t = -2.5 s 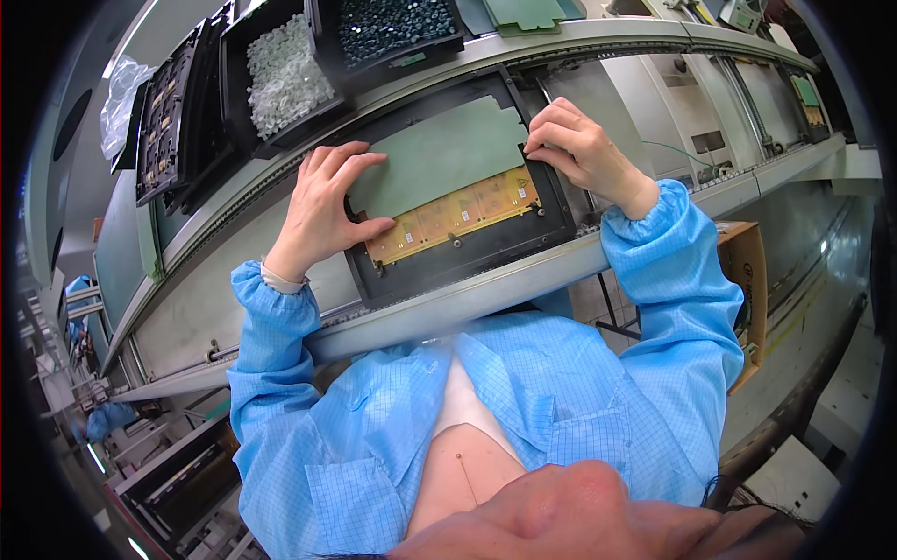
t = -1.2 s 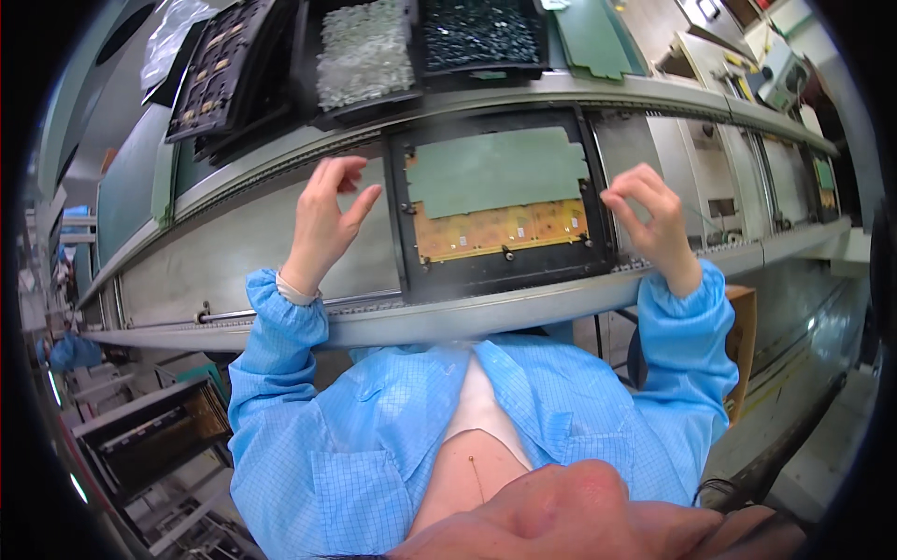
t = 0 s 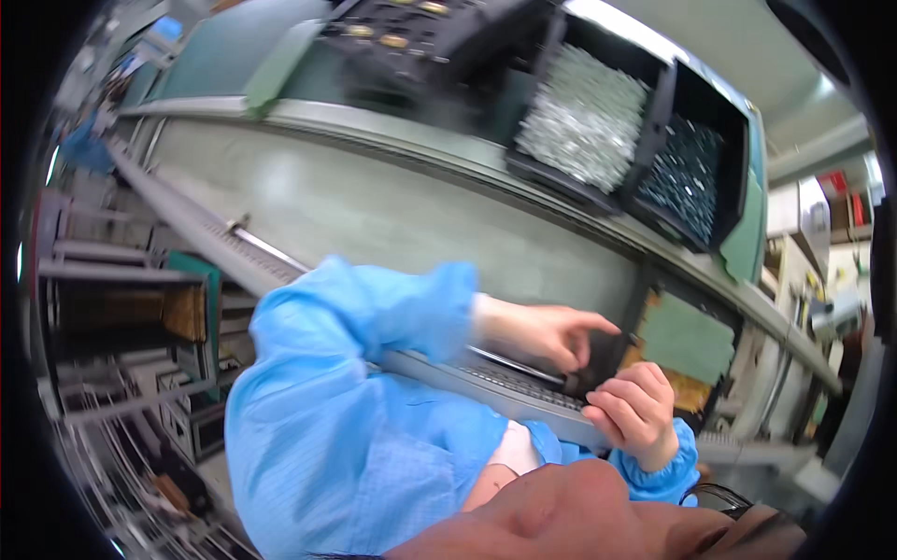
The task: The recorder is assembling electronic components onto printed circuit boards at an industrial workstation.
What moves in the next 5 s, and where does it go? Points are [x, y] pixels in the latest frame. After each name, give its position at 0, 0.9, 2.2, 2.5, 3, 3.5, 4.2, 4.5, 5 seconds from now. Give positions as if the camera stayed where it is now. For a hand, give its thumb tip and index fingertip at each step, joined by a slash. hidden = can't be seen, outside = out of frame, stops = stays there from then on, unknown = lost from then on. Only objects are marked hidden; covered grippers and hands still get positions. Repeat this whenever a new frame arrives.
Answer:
green cover plate: [687, 337] hidden [708, 376] stops
black carrier pallet: [676, 356] hidden [695, 394] stops
yellow circuit board panel: [678, 360] hidden [692, 397] stops
black carrier pallet: [413, 28] [426, 5] [499, 317] [521, 302] [528, 298] [574, 282] [527, 318] stops
yellow circuit board panel: [182, 314] [182, 314] [182, 314] [182, 314] [182, 314] [182, 314] [178, 297] [185, 303] [195, 297]
left hand: [573, 373]/[617, 335] [384, 82]/[391, 68] [393, 339]/[413, 302] [407, 325]/[424, 284] [415, 321]/[427, 288] [338, 270]/[330, 242] [204, 301]/[193, 297] [217, 304]/[207, 295] [249, 337]/[231, 323]
right hand: [582, 407]/[597, 396] outside [600, 372]/[610, 366] [596, 360]/[608, 349] [593, 357]/[606, 348] [637, 334]/[645, 319] [608, 332]/[619, 310] [615, 331]/[624, 312] [561, 370]/[563, 338]

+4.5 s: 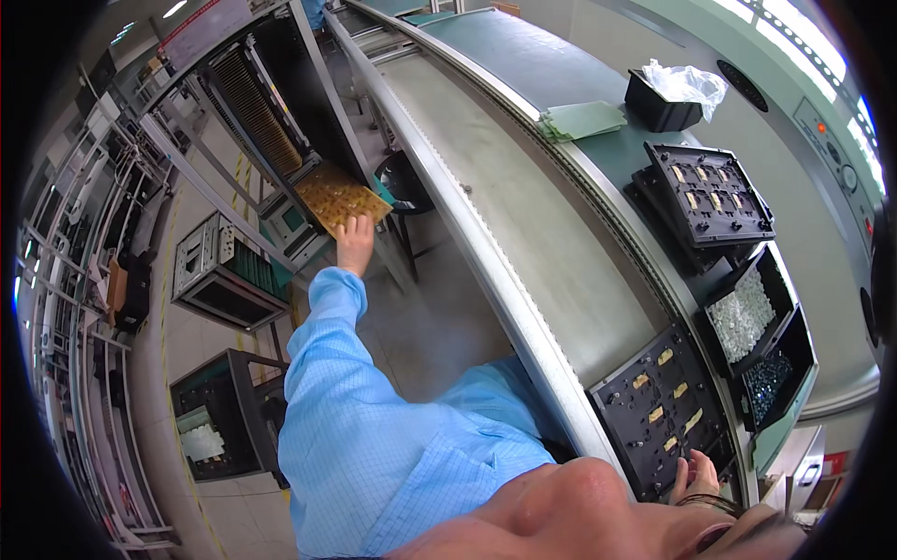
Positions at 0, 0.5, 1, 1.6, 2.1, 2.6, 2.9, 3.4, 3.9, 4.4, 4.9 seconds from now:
yellow circuit board panel: [341, 199] [489, 225] [706, 403] [677, 428] [658, 411] [648, 409] [657, 413] stops
left hand: [365, 229]/[364, 214] [468, 294]/[498, 274] [648, 467]/[677, 456] [700, 403]/[714, 390] [677, 385]/[688, 374] [665, 390]/[681, 377] [665, 358]/[665, 349] [638, 369]/[648, 357] [642, 350]/[650, 343] [626, 369]/[636, 365] [629, 374]/[640, 369]
right hand: [684, 462]/[695, 452] [662, 464]/[675, 443] [701, 452]/[703, 428] [705, 452]/[701, 434] [705, 459]/[701, 446] [684, 456]/[687, 449] [680, 458]/[690, 453] [678, 459]/[689, 452] [687, 463]/[692, 457] [670, 478]/[677, 471] [675, 467]/[678, 466]

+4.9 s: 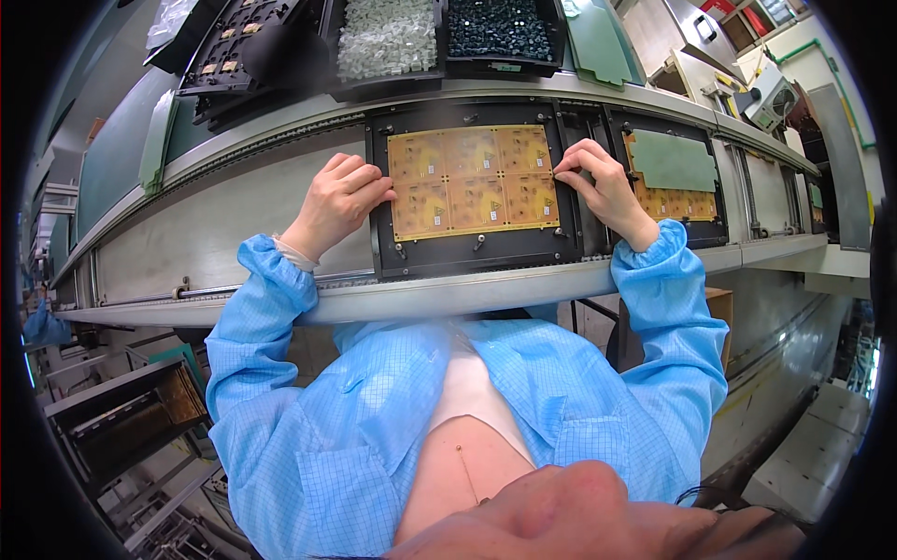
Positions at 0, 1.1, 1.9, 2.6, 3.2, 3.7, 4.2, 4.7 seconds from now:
left hand: [391, 196]/[388, 183] [390, 204]/[389, 184] [391, 192]/[394, 185] [398, 187]/[386, 177] [415, 249]/[396, 251] [408, 230]/[397, 233] [473, 250]/[466, 235] [479, 240]/[480, 230]
right hand: [563, 176]/[564, 171] [583, 206]/[579, 188] [553, 252]/[540, 221] [556, 257]/[543, 224] [580, 236]/[580, 231] [580, 223]/[575, 216] [551, 176]/[546, 166] [488, 116]/[491, 110]

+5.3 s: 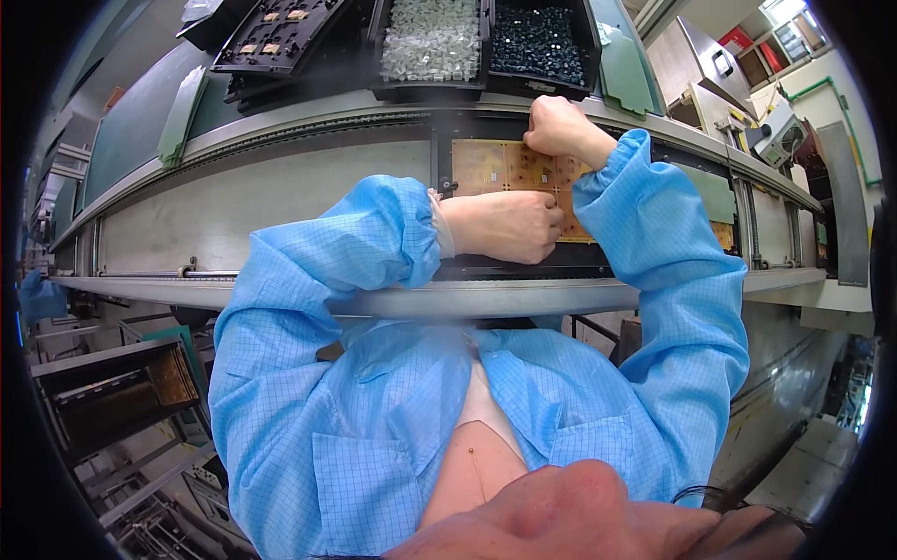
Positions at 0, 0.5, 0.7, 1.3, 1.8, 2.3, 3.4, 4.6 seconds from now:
small white connector: hidden hidden hidden hidden hidden hidden [438, 32] [481, 144]
small dark component: hidden hidden hidden hidden hidden hidden [537, 80] [526, 141]
left hand: [531, 241]/[531, 235] [436, 134]/[439, 132] [439, 135]/[435, 135] [449, 139]/[447, 139] [455, 140]/[455, 140] [459, 141]/[461, 139] [435, 30]/[428, 26] [474, 143]/[477, 138]
right hand: [532, 135]/[542, 132] [612, 154]/[602, 141] [606, 149]/[600, 141] [603, 145]/[604, 142] [604, 150]/[605, 145] [608, 148]/[605, 144] [538, 93]/[537, 91] [531, 140]/[535, 139]

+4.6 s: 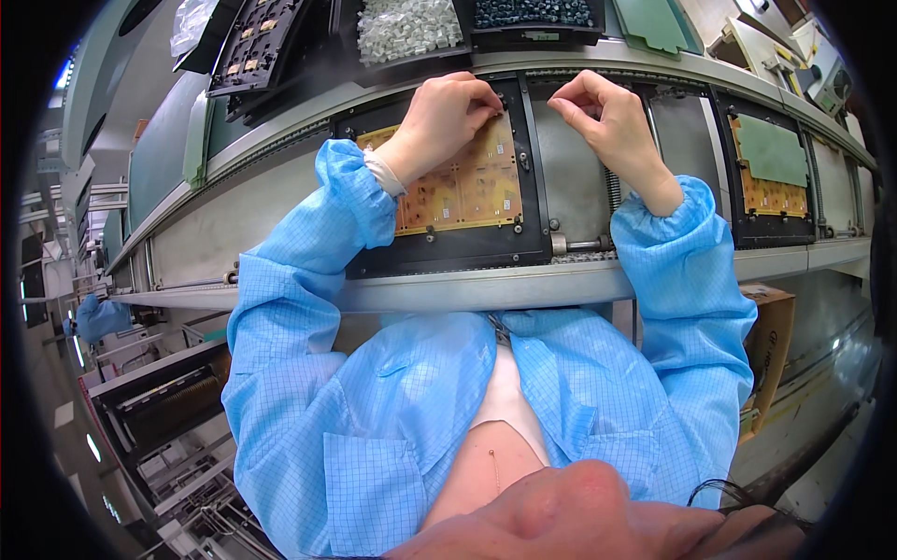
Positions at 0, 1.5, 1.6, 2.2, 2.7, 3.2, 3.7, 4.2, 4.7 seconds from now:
small white connector: [500, 112] [517, 116] [523, 120] [528, 108] stops
small dark component: [549, 102] [535, 115] [529, 120] [545, 99] [561, 95] [562, 108] [565, 102] [547, 110] [545, 114]
small white connector: hidden hidden hidden hidden hidden hidden [459, 38] [426, 70] [417, 87]
left hand: [490, 111]/[494, 106] [511, 120]/[505, 115] [515, 120]/[514, 119] [528, 108]/[524, 107] [523, 113]/[519, 105] [486, 78]/[482, 74] [460, 35]/[449, 30] [423, 73]/[424, 70] [414, 90]/[415, 84]
right hand: [554, 100]/[560, 99] [547, 117]/[546, 113] [535, 125]/[533, 116] [551, 107]/[548, 96] [567, 100]/[562, 91] [573, 108]/[560, 99] [577, 101]/[559, 91] [557, 113]/[551, 102] [559, 113]/[552, 94]

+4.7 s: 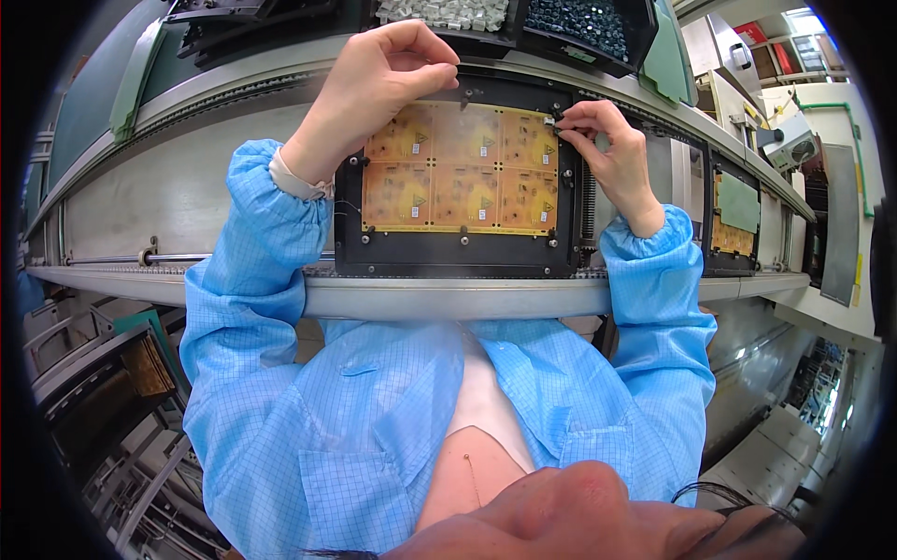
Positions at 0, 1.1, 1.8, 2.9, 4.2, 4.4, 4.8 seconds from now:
small white connector: [457, 69] [485, 104] [559, 175] stops
small dark component: hidden [567, 28] [577, 63] [586, 124] [574, 186] [564, 188] [562, 187]
left hand: [455, 72]/[452, 65] [464, 104]/[479, 98] [542, 170]/[551, 162] [542, 174]/[539, 168] [441, 11]/[434, 1] [440, 7]/[431, 3] [419, 12]/[415, 8]
right hand: [570, 131]/[570, 112] [575, 28]/[574, 24] [599, 77]/[585, 69] [597, 132]/[588, 120] [583, 193]/[578, 183] [575, 192]/[572, 185] [571, 189]/[569, 181]

